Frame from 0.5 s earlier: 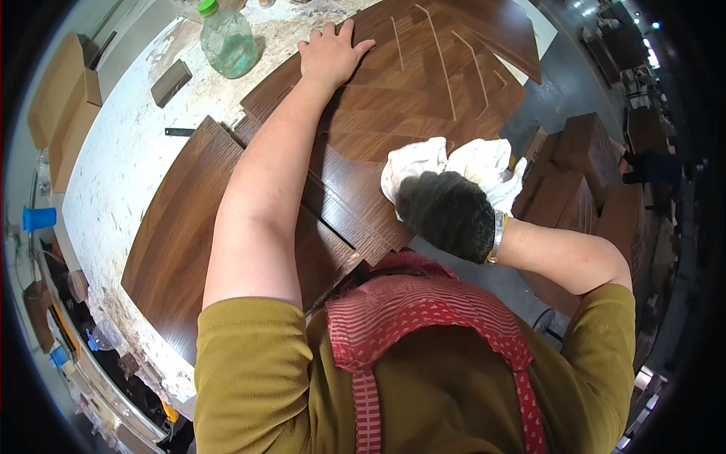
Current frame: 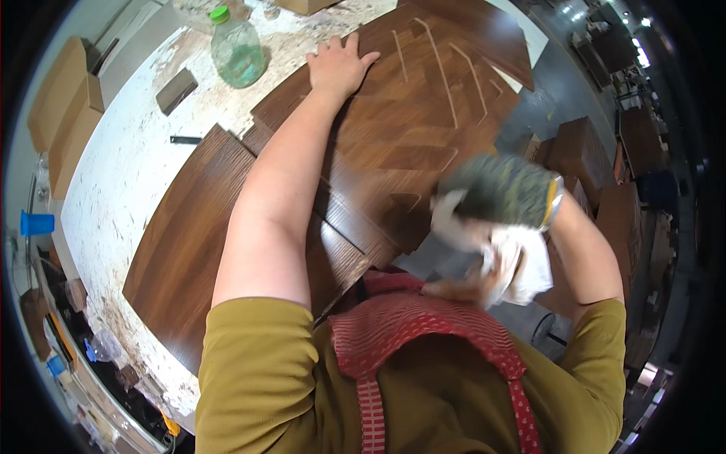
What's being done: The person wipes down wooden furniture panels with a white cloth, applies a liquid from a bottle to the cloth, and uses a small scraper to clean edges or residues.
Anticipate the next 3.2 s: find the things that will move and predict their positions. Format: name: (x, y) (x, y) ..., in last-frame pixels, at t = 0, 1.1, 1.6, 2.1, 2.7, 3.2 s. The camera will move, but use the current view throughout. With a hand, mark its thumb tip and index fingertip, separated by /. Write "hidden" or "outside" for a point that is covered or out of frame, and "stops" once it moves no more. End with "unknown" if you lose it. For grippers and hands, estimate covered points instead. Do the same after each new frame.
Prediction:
stained white cloth: (505, 259) (523, 194) (519, 192) (499, 142) (522, 153) (495, 235)
brown wooden panel with carved geometric grooves: (403, 134) (394, 127) (386, 123) (384, 118) (431, 99) (397, 112)
left hand: (381, 54)/(357, 32) (354, 44)/(341, 33) (322, 49)/(314, 59) (319, 53)/(306, 64) (398, 188)/(401, 150) (451, 235)/(449, 201)
right hand: (461, 206)/(445, 190) (525, 156)/(520, 139) (501, 144)/(491, 125) (493, 144)/(498, 125) (539, 115)/(535, 101) (480, 192)/(466, 179)

